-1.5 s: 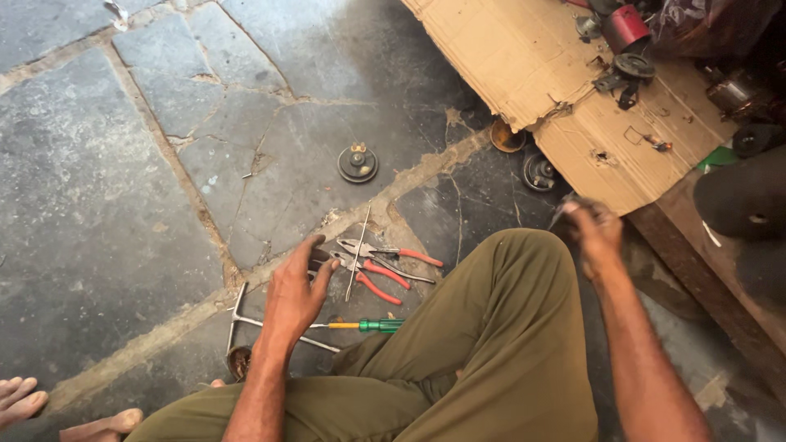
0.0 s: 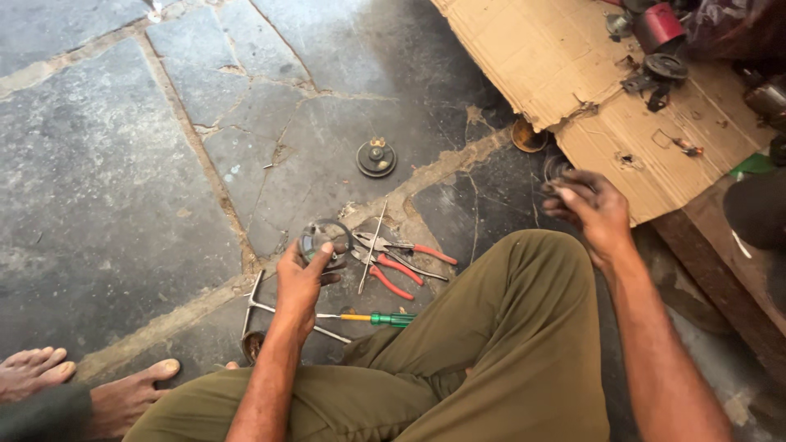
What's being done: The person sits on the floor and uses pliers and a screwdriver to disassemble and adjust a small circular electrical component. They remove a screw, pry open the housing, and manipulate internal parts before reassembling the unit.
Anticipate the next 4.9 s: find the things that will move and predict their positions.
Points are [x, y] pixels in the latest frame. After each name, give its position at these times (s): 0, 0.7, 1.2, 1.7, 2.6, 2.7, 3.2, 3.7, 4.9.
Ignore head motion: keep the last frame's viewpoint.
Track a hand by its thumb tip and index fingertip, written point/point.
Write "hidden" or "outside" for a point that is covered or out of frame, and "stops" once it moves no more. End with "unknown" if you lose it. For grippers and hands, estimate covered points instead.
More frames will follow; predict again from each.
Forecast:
black plastic ring part with green piece: [327, 241] [322, 233] [256, 220] [143, 279] [152, 276] [153, 272] [257, 248] [333, 265] [225, 246]
round orange-brown metal cover: [528, 135] [481, 162] [453, 178] [350, 315] hidden hidden hidden hidden hidden
left hand: [330, 245]/[330, 239] [303, 230]/[334, 231] [242, 228]/[262, 216] [132, 293]/[145, 282] [138, 295]/[157, 278] [139, 293]/[157, 276] [238, 258]/[258, 253] [312, 257]/[333, 258] [216, 263]/[234, 251]
right hand: [570, 196]/[569, 180] [478, 142]/[489, 110] [448, 180]/[465, 154] [373, 307]/[359, 277] [244, 319]/[238, 277] [317, 317]/[313, 285] [366, 286]/[364, 259] [363, 265]/[338, 266] [353, 305]/[339, 287]

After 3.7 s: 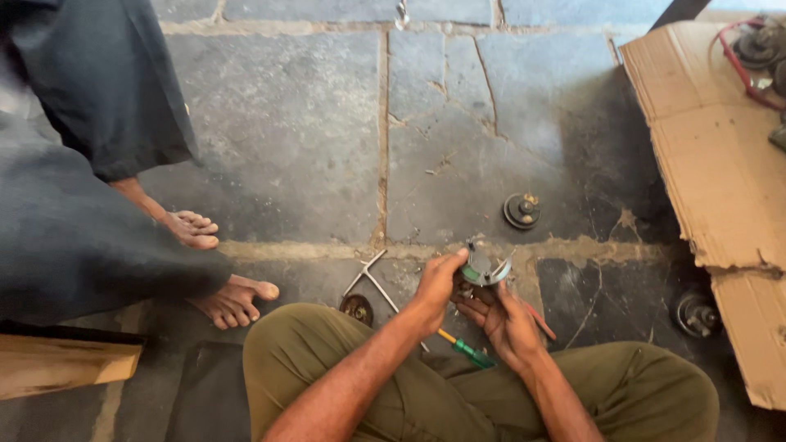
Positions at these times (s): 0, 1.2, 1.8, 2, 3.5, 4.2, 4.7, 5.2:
black plastic ring part with green piece: [479, 268] [408, 203] [389, 197] [391, 201] hidden hidden hidden hidden
left hand: [463, 252]/[476, 263] [395, 212]/[409, 211] [380, 207]/[384, 201] [382, 210]/[387, 205] [404, 209]/[408, 208] [407, 209]/[412, 208] [443, 241]/[444, 235] [458, 283]/[450, 271]
right hand: [503, 282]/[474, 272] [474, 310]/[465, 289] [492, 278]/[480, 277] outside [477, 398]/[463, 391] [498, 308]/[486, 282] [482, 301]/[482, 284] [472, 347]/[483, 323]

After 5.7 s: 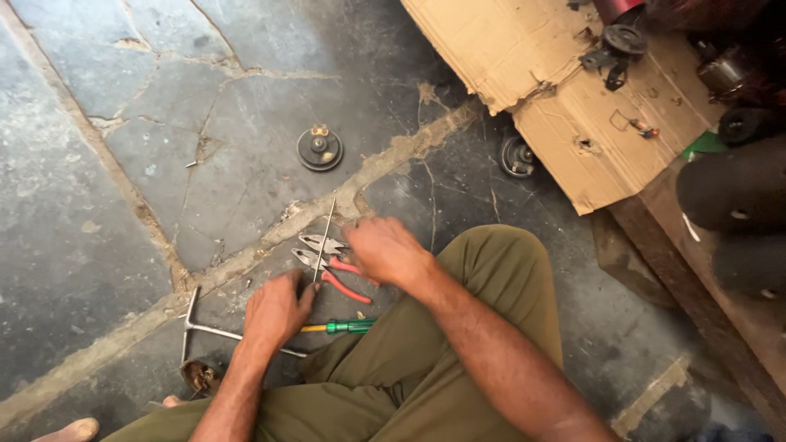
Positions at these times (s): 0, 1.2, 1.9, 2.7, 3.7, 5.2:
red cylindrical housing: [618, 9] [618, 9] [618, 9] outside [384, 97] hidden
left hand: [316, 288]/[301, 289] [334, 355]/[326, 342] [338, 358]/[333, 356] [352, 331]/[342, 332] [345, 347]/[331, 340] [132, 317]/[131, 308]
right hand: [347, 257]/[356, 240] [344, 375]/[349, 372] [362, 403]/[368, 370] outside [438, 79]/[375, 85] [331, 281]/[336, 241]

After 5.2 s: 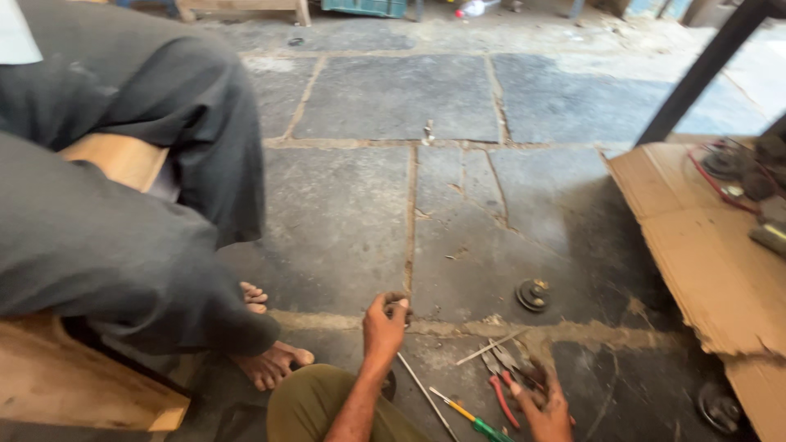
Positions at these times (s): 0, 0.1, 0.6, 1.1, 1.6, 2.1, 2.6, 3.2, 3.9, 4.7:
green and yellow screwdriver: [474, 420] [474, 420] [474, 420] [474, 420] [474, 420] [474, 420] [474, 420] [474, 420] [480, 378] [494, 354]
round grey metal component: outside outside outside outside hidden hidden hidden [464, 358] [426, 336] [426, 340]
rusty brown cup with coil: [388, 386] [388, 386] [388, 386] [388, 386] [388, 386] [388, 386] [388, 386] [388, 386] [378, 382] [366, 379]
left hand: [405, 302]/[403, 298] [408, 303]/[406, 298] [448, 341]/[444, 325] [427, 390]/[433, 342] [426, 384]/[433, 333] [427, 383]/[433, 340] [426, 386]/[433, 341] [470, 378]/[466, 332] [424, 338]/[410, 316] [368, 350]/[370, 338]
right hand: [515, 385]/[532, 361] [518, 379]/[530, 359] [495, 413]/[501, 377] [736, 335]/[743, 319] [619, 254]/[632, 252] unknown

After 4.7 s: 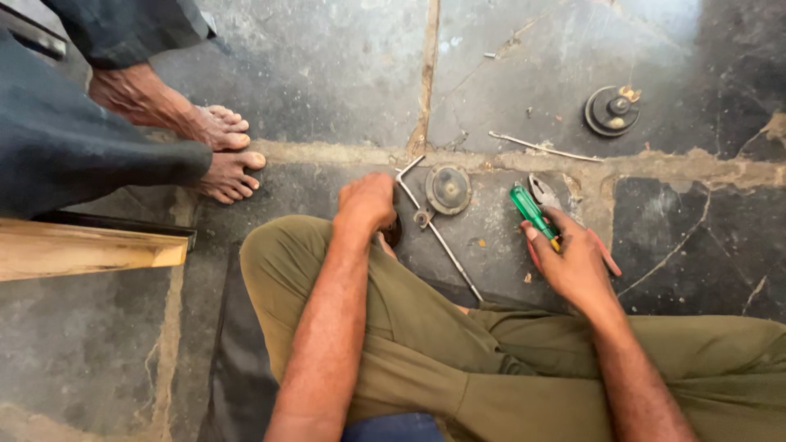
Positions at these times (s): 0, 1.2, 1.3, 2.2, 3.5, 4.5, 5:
green and yellow screwdriver: [538, 219] [478, 315] [478, 315] [478, 315] [445, 156] [508, 199] [601, 218]
left hand: [383, 204]/[387, 188] [400, 134]/[404, 134] [398, 135]/[404, 134] [419, 153]/[414, 142] [459, 160]/[454, 155] [484, 193]/[482, 193] [473, 179]/[454, 161]
right hand: [530, 232]/[539, 210] outside unknown

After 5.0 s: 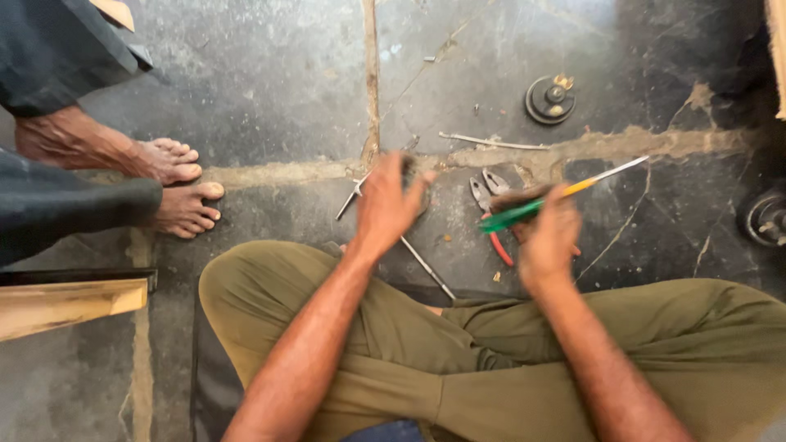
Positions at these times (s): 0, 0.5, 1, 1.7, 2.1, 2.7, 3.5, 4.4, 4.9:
green and yellow screwdriver: [547, 200] [480, 216] [477, 230] [466, 234] [472, 239] [456, 224] [468, 245] [472, 253] [491, 248]
round grey metal component: [410, 184] [432, 213] [426, 185] [425, 185] [428, 187] [429, 188] [434, 190] [435, 196] [416, 183]
left hand: [431, 178]/[411, 163] [441, 226]/[425, 180] [437, 196]/[428, 169] [437, 191]/[429, 168] [439, 197]/[432, 174] [438, 202]/[431, 181] [448, 201]/[439, 185] [444, 202]/[435, 188] [441, 202]/[420, 178]
right hand: [562, 190]/[533, 198] [491, 235]/[488, 211] [481, 240]/[479, 213] [475, 242]/[474, 214] [482, 239]/[470, 219] [476, 254]/[471, 222] [482, 242]/[464, 222] [470, 255]/[468, 226] [492, 261]/[498, 241]

